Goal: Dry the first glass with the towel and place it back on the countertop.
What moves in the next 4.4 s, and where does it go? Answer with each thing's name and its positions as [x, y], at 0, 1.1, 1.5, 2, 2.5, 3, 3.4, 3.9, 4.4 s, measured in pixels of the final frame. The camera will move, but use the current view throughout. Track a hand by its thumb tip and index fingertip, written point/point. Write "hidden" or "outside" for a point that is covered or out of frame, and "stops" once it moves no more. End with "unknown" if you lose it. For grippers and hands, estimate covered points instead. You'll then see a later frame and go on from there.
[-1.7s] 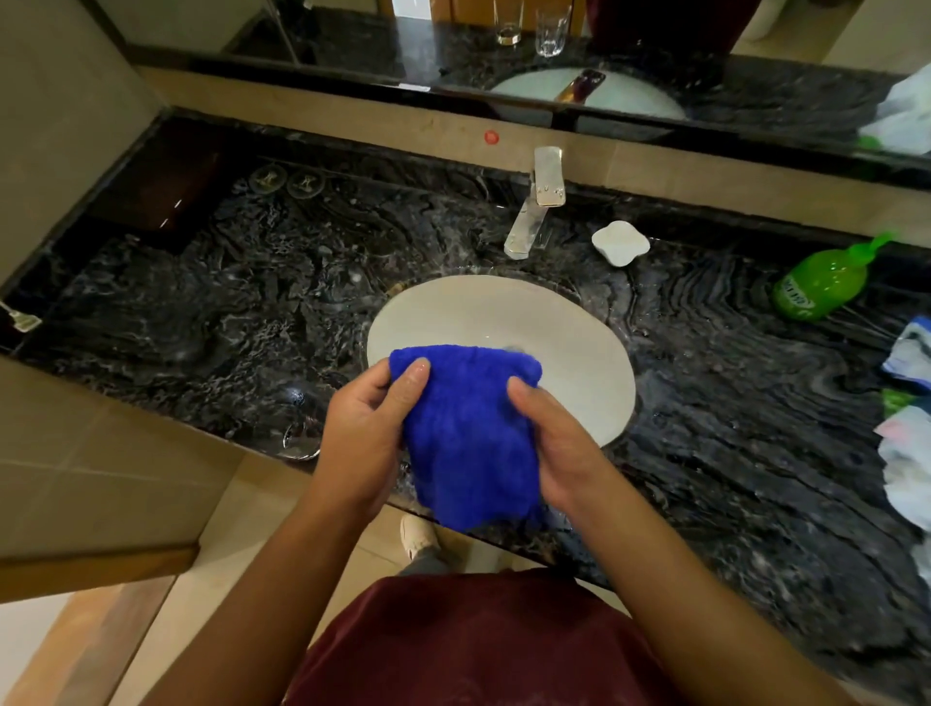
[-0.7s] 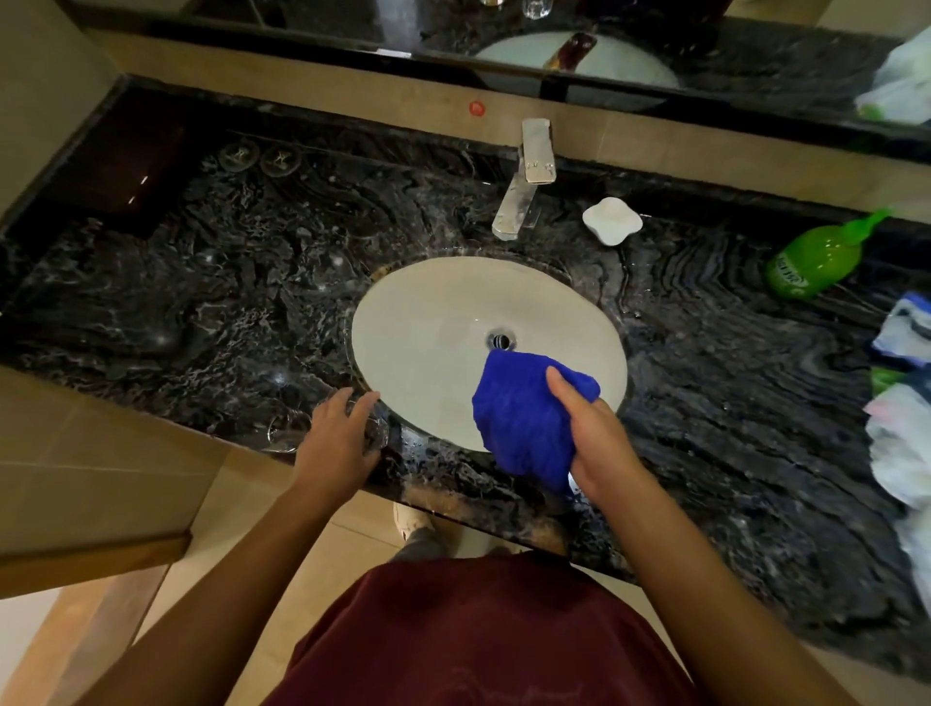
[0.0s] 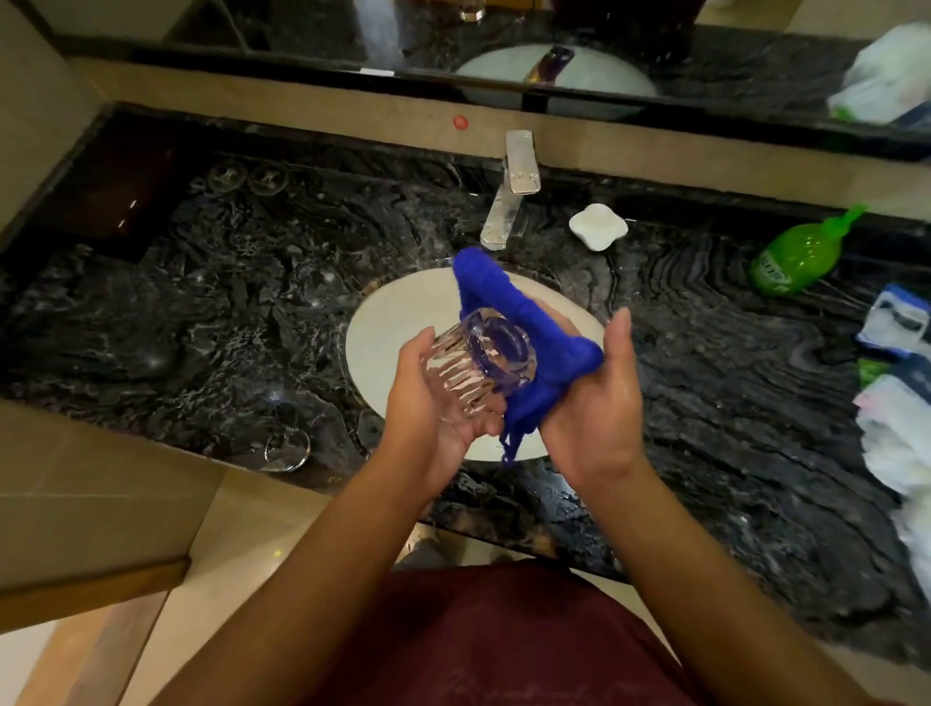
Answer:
blue towel: [535, 346] [461, 290] [430, 244] [461, 276] [458, 281] [422, 262] [460, 338] [464, 251] [420, 184]
faceted clear glass tumbler: [479, 362] [407, 255] [416, 260] [427, 266] [430, 262] [410, 286] [391, 309] [468, 176] hidden
left hand: [442, 328]/[497, 344] [385, 211]/[420, 207] [415, 212]/[458, 239] [405, 198]/[478, 241] [422, 215]/[446, 265] [356, 164]/[466, 218] [349, 187]/[446, 238] [420, 152]/[490, 155] [382, 105]/[438, 148]
right hand: [606, 309]/[512, 300] [467, 197]/[456, 206] [414, 240]/[427, 188] [460, 207]/[488, 169] [427, 264]/[499, 186] [393, 275]/[424, 201] [402, 263]/[389, 223] [518, 147]/[492, 155] [388, 144]/[425, 62]

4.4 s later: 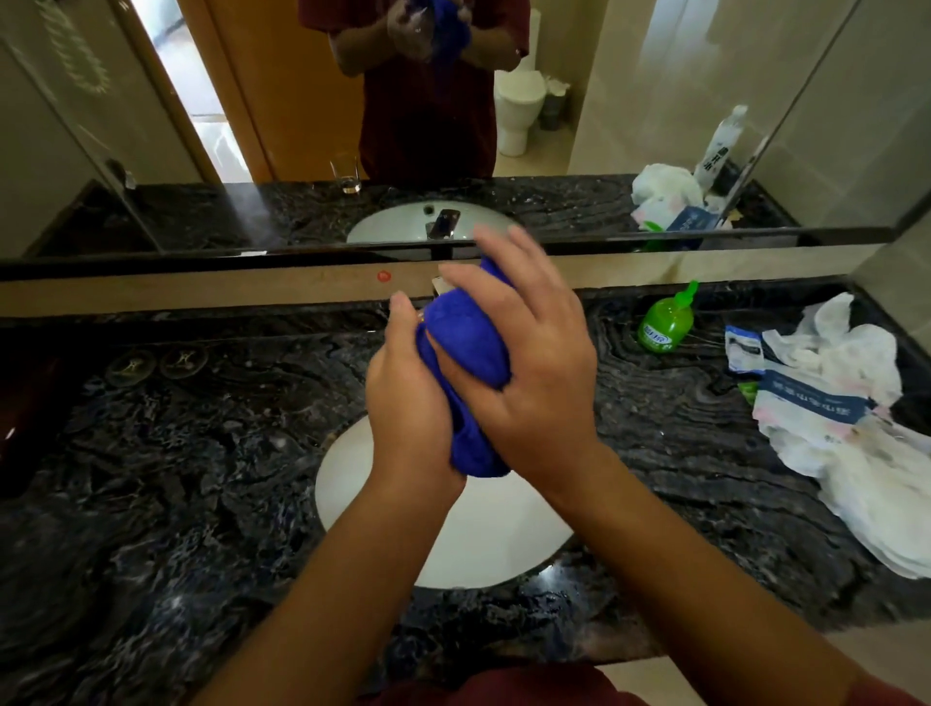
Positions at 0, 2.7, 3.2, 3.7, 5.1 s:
blue towel: [468, 357] hidden [535, 415] [497, 413] [446, 430]
faceted clear glass tumbler: hidden [496, 402] [492, 350] [409, 369] [430, 419]
left hand: [407, 300]/[470, 325] [463, 334]/[483, 398] [424, 322]/[431, 326] [370, 347]/[438, 341] [411, 359]/[426, 378]

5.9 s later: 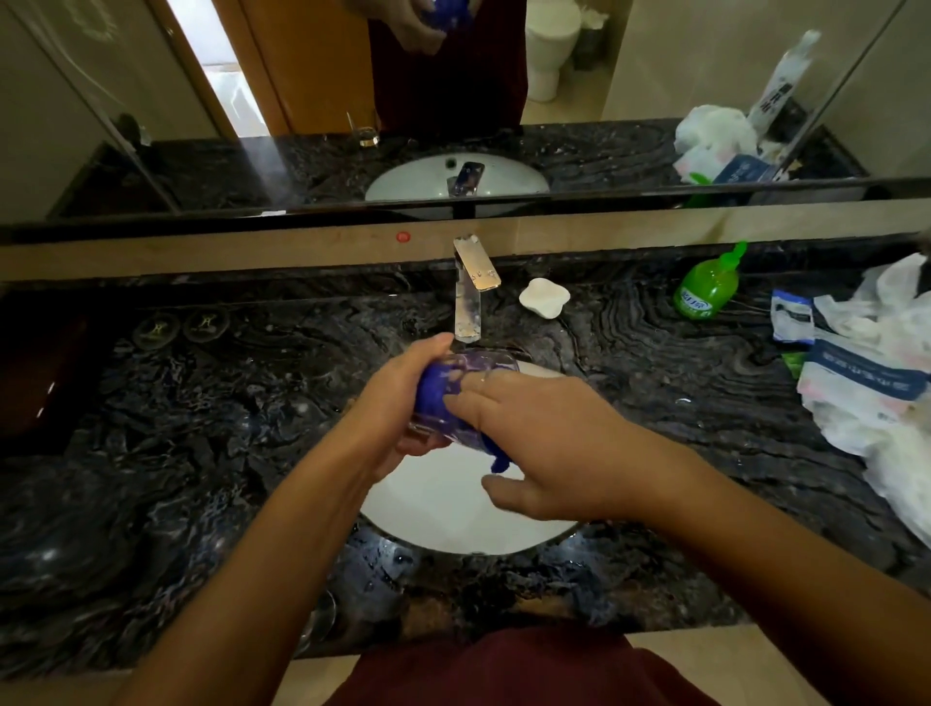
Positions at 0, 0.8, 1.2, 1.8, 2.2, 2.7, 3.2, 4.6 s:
blue towel: [448, 403] [479, 409] [454, 417] [510, 449] [474, 404] [512, 429] [502, 410] [480, 338]
faceted clear glass tumbler: [460, 397] [468, 388] [462, 405] [471, 429] [478, 391] [468, 409] [477, 397] [441, 377]
left hand: [456, 333]/[468, 379] [419, 306]/[470, 325] [442, 329]/[465, 368] [429, 387]/[461, 354] [449, 299]/[499, 376] [458, 363]/[469, 342] [432, 304]/[491, 340] [444, 331]/[490, 351]
right hand: [476, 478]/[441, 408] [492, 412]/[462, 405] [484, 482]/[454, 413] [519, 423]/[453, 407] [518, 457]/[473, 403] [515, 466]/[472, 401] [480, 458]/[478, 441] [507, 379]/[475, 333]

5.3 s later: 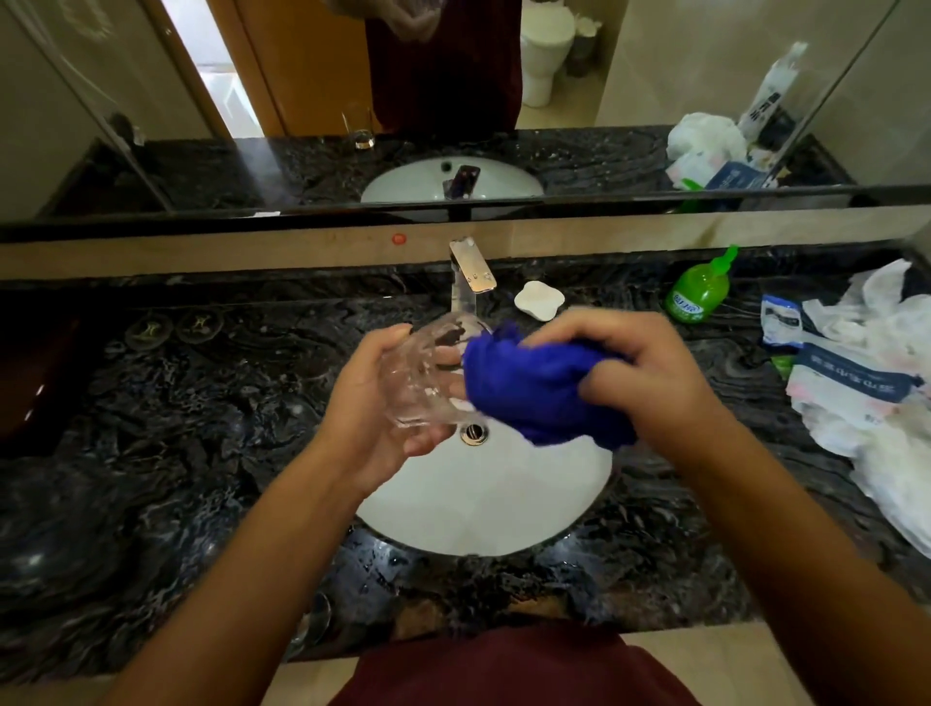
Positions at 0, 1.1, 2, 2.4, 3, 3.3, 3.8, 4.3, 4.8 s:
blue towel: [541, 387] [537, 352] [511, 338] [503, 308] [457, 256] [476, 355] [473, 290] [446, 320] [530, 436]
faceted clear glass tumbler: [433, 373] [498, 387] [470, 397] [441, 365] [446, 320] [449, 306] [409, 296] [480, 407] [512, 387]
left hand: [420, 328]/[467, 357] [453, 351]/[466, 355] [437, 334]/[458, 369] [414, 330]/[457, 327] [401, 293]/[437, 282] [392, 282]/[443, 285] [368, 290]/[427, 297] [439, 342]/[475, 359] [443, 346]/[498, 355]
right hand: [576, 385]/[524, 362] [505, 385]/[523, 314] [526, 318]/[498, 297] [478, 372]/[463, 325] [495, 236]/[459, 220] [496, 299]/[462, 287] [431, 377]/[444, 297] [468, 333]/[418, 303] [528, 369]/[502, 380]

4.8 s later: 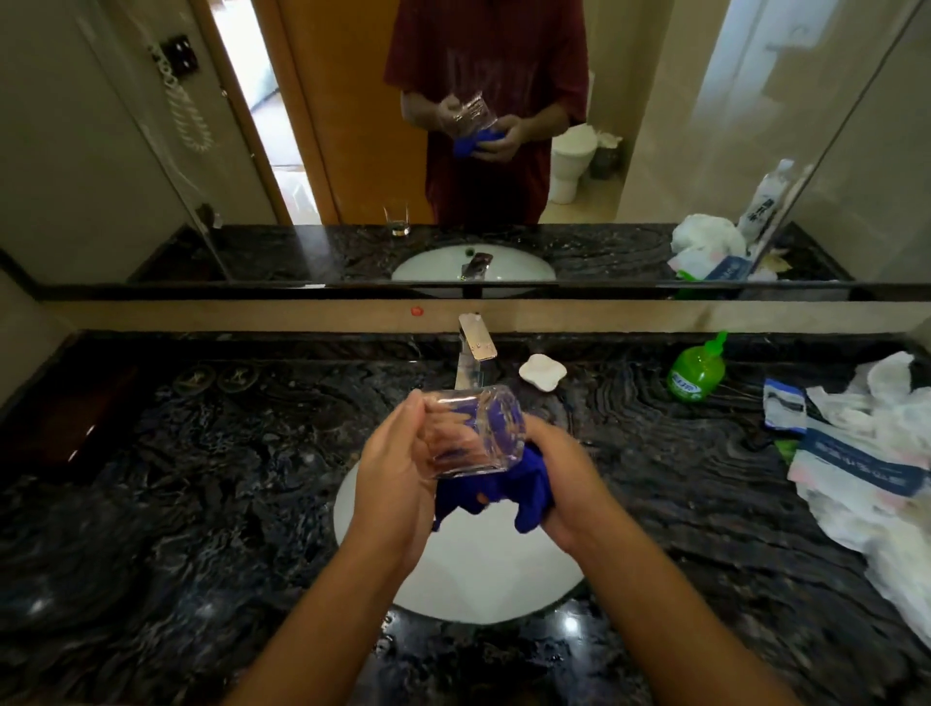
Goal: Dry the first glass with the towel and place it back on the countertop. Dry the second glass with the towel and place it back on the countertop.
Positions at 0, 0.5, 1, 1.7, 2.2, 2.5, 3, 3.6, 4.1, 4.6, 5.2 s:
blue towel: [498, 483] [485, 497] [348, 513] [291, 522] [308, 533] [333, 536] [393, 542] [503, 558] [553, 550] [574, 470] [591, 443]
faceted clear glass tumbler: [473, 431] [327, 520] [130, 602] [96, 599] [104, 610] stops
smooth round clear glass: hidden [286, 665] [286, 665] [286, 665] [286, 665] [286, 665] [286, 665] [283, 667] [356, 592] [553, 504] [561, 463]
left hand: [419, 393]/[462, 403] [294, 504]/[308, 504] [144, 594]/[134, 602] [116, 601]/[101, 603] [126, 629]/[108, 630] [127, 619]/[112, 619] [250, 660]/[248, 667] [298, 660]/[285, 668] [352, 579]/[362, 593] [508, 495]/[534, 501] [529, 440]/[561, 475]
right hand: [499, 422]/[478, 432] [495, 453]/[476, 451] [358, 478]/[338, 474] [303, 488]/[280, 487] [324, 499]/[298, 495] [348, 500]/[324, 496] [409, 507]/[389, 497] [517, 526]/[502, 517] [569, 516]/[553, 510] [594, 461]/[572, 439] [579, 461]/[587, 402]

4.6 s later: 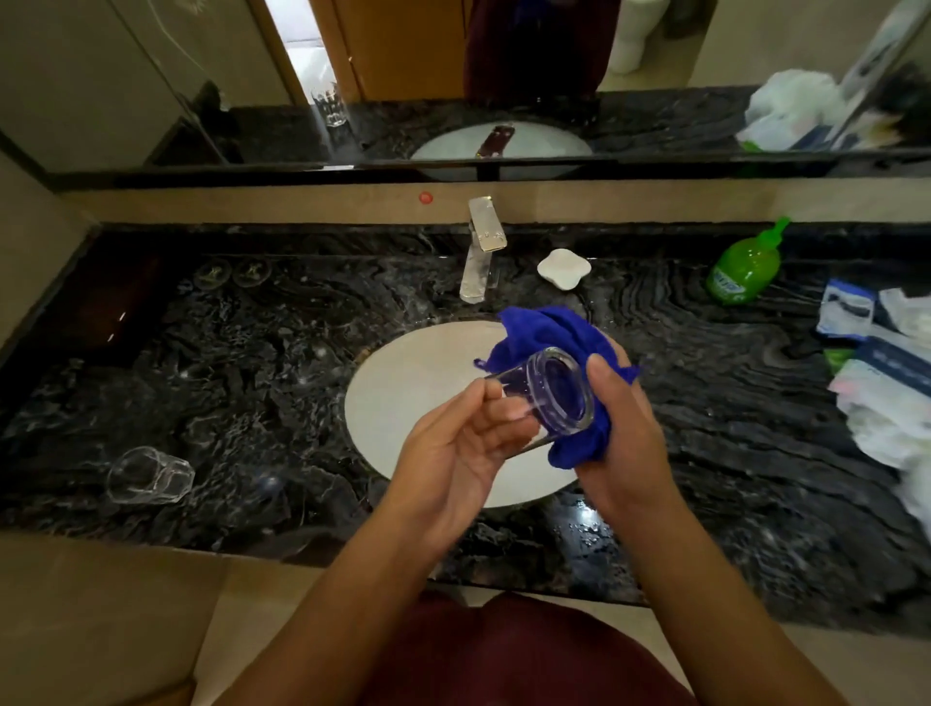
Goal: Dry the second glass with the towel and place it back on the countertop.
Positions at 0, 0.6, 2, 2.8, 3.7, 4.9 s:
blue towel: [560, 364] [574, 332] [552, 346] [558, 369] [522, 291] [590, 335]
smooth round clear glass: [538, 399] [551, 355] [505, 361] [530, 353] [469, 395] [532, 345]
left hand: [481, 386]/[508, 393] [507, 328]/[546, 369] [476, 311]/[547, 337] [434, 308]/[468, 294] [429, 293]/[490, 309] [583, 405]/[522, 271]
right hand: [581, 353]/[564, 332] [555, 350]/[577, 286] [574, 305]/[518, 279] [573, 337]/[546, 301] [495, 358]/[457, 328] [547, 308]/[550, 288]

